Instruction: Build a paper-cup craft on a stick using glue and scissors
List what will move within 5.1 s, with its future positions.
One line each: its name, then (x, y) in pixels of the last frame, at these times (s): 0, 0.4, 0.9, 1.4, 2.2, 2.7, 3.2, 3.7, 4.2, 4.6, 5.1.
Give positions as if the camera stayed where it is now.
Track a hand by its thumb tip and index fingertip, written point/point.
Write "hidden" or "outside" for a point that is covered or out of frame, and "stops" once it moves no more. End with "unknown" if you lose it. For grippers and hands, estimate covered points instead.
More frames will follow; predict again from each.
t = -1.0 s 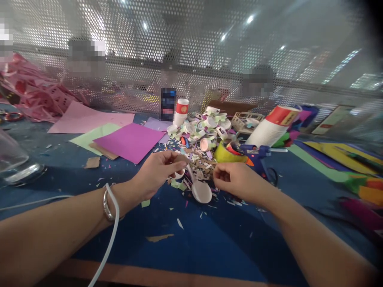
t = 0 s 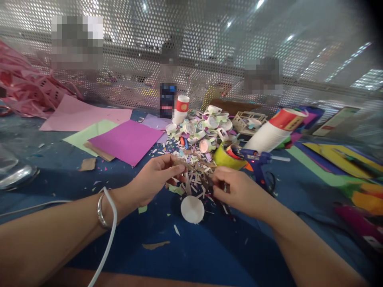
dark-handled scissors: (218, 187) (205, 180) (204, 178) (204, 173) (202, 176) (201, 177) (200, 179) (200, 178) (199, 180) stops
small brown cardboard cutout: hidden (188, 170) (187, 165) (187, 165) (191, 170) (190, 172) (190, 176) (188, 176) (189, 179) (189, 178) (188, 181)
left hand: (187, 166)/(182, 171) (198, 171)/(189, 176) (194, 165)/(188, 170) (194, 167)/(190, 170) (200, 176)/(194, 179) (200, 176)/(195, 182) (201, 180)/(195, 187) (200, 180)/(196, 189) (204, 185)/(194, 195) (202, 187)/(192, 194) (207, 192)/(192, 196)
right hand: (215, 188)/(220, 191) (206, 182)/(212, 189) (202, 179)/(200, 176) (208, 171)/(200, 172) (201, 177)/(202, 180) (200, 179)/(201, 180) (199, 179)/(201, 183) (200, 179)/(201, 181) (198, 183)/(201, 185) (198, 184)/(201, 186) (196, 185)/(200, 190)

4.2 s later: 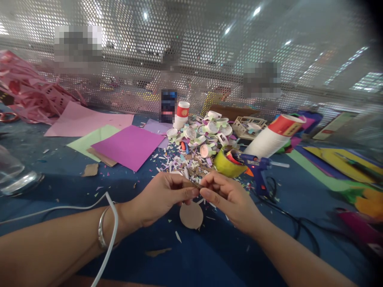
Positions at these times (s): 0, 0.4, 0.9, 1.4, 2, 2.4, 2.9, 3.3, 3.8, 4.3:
left hand: (204, 191)/(195, 201) (202, 193)/(193, 200) (208, 199)/(193, 202) (206, 198)/(195, 201) (204, 192)/(199, 201) (205, 196)/(200, 200) (202, 191)/(197, 201) (202, 188)/(195, 199) stops

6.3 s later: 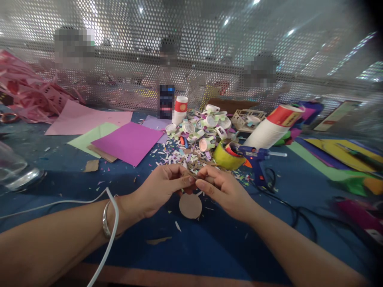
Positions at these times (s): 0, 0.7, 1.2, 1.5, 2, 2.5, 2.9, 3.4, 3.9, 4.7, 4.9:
dark-handled scissors: (197, 178) (198, 181) (204, 175) (207, 168) (210, 172) (209, 179) (207, 183) (212, 178) (213, 176) (209, 177) (209, 177)
small brown cardboard cutout: (190, 181) (189, 184) (186, 182) (172, 175) (166, 193) stops
small white paper cup base: (176, 171) (176, 171) (176, 171) (176, 171) (176, 171) (171, 176) (172, 174) (168, 164) (170, 165) (176, 159) (176, 159)
left hand: (199, 176)/(191, 184) (203, 180)/(193, 187) (199, 177)/(190, 182) (184, 166)/(175, 178) (172, 168)/(166, 168) (170, 166)/(169, 165) (168, 167)/(165, 168) (165, 156)/(159, 160) (164, 169)/(169, 170) (167, 165)/(175, 169) (179, 176)/(190, 182)
right hand: (196, 180)/(198, 186) (197, 183)/(198, 188) (202, 173)/(206, 184) (201, 169)/(206, 175) (199, 174)/(208, 175) (197, 183)/(206, 182) (195, 187)/(203, 184) (200, 181)/(210, 180) (203, 179)/(214, 178) (198, 181)/(207, 177) (197, 180)/(207, 177)

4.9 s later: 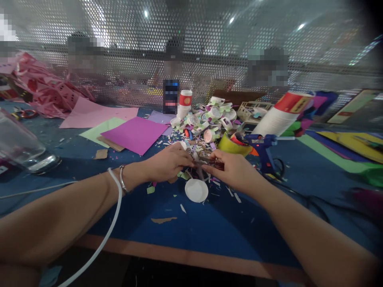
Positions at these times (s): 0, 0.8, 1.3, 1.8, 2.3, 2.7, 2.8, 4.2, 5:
blue hot glue gun: (263, 146) (263, 146) (263, 146) (263, 146) (263, 146) (263, 146) (263, 146) (286, 133) (249, 165)
dark-handled scissors: (214, 164) (220, 162) (218, 165) (219, 167) (221, 166) (227, 171) (226, 172) (224, 179) (224, 179)
small brown cardboard cutout: (172, 179) (172, 179) (172, 175) (173, 167) (179, 156) (183, 151) (183, 150) (183, 147) (188, 152)
long pale stick: (197, 165) (204, 168) stops
left hand: (184, 163)/(194, 170) (170, 147)/(173, 147) (176, 168)/(170, 167) (181, 170)/(175, 167) (186, 156)/(185, 155) (187, 155)/(185, 144) (187, 155)/(185, 143) (187, 154)/(188, 144) (193, 162)/(193, 151)
right hand: (201, 167)/(212, 165) (211, 164)/(220, 166) (211, 167)/(221, 169) (212, 170)/(218, 168) (216, 165)/(220, 166) (218, 161)/(223, 165) (217, 160)/(224, 166) (267, 141)/(279, 159) (233, 172)/(230, 172)

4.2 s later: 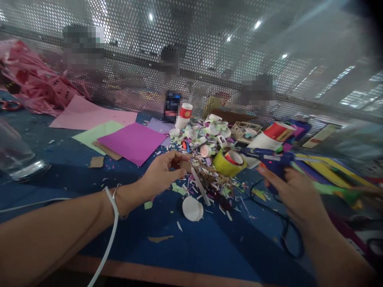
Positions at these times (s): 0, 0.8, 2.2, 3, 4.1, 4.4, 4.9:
blue hot glue gun: (274, 161) (243, 188) (239, 194) (252, 177) (250, 160) stops
small brown cardboard cutout: (186, 166) (189, 172) (190, 174) (181, 159) (175, 153) stops
left hand: (188, 172)/(188, 161) (192, 180)/(192, 168) (192, 183)/(195, 171) (186, 164)/(184, 155) (179, 157)/(175, 146) stops
right hand: (258, 166)/(267, 182) (228, 194)/(225, 192) (230, 198)/(225, 198) (236, 184)/(246, 200) (268, 170)/(272, 169) (190, 180)/(188, 178) (171, 179)/(172, 174)

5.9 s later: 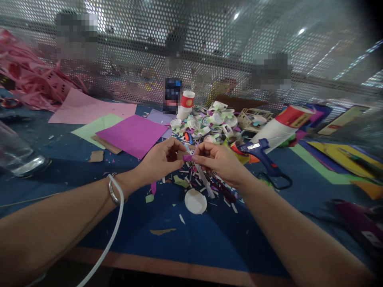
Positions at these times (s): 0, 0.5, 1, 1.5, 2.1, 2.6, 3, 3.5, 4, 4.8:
blue hot glue gun: (259, 150) (259, 150) (259, 150) (259, 150) (259, 150) (259, 150) (259, 150) (259, 150) (259, 150) (283, 140)
small brown cardboard cutout: (181, 155) (182, 157) (179, 156) (181, 153) hidden hidden hidden (180, 153) (187, 158) (190, 159)
short purple paper strip: (187, 158) (189, 159) (187, 159) (187, 149) (189, 155) (189, 158) (186, 158) (177, 149) hidden hidden
left hand: (186, 162)/(185, 152) (190, 159)/(184, 154) (187, 159)/(181, 154) (183, 151)/(179, 146) (187, 153)/(185, 155) (190, 166)/(191, 162) (190, 166)/(191, 160) (191, 161)/(194, 152) (191, 164)/(190, 151) (195, 167)/(191, 143)
right hand: (188, 157)/(196, 157) (188, 159)/(195, 159) (188, 159)/(193, 159) (195, 151)/(199, 143) (198, 154)/(192, 153) (197, 157)/(192, 157) (197, 157)/(192, 154) (205, 154)/(203, 150) (265, 152)/(270, 149) (263, 154)/(286, 147)

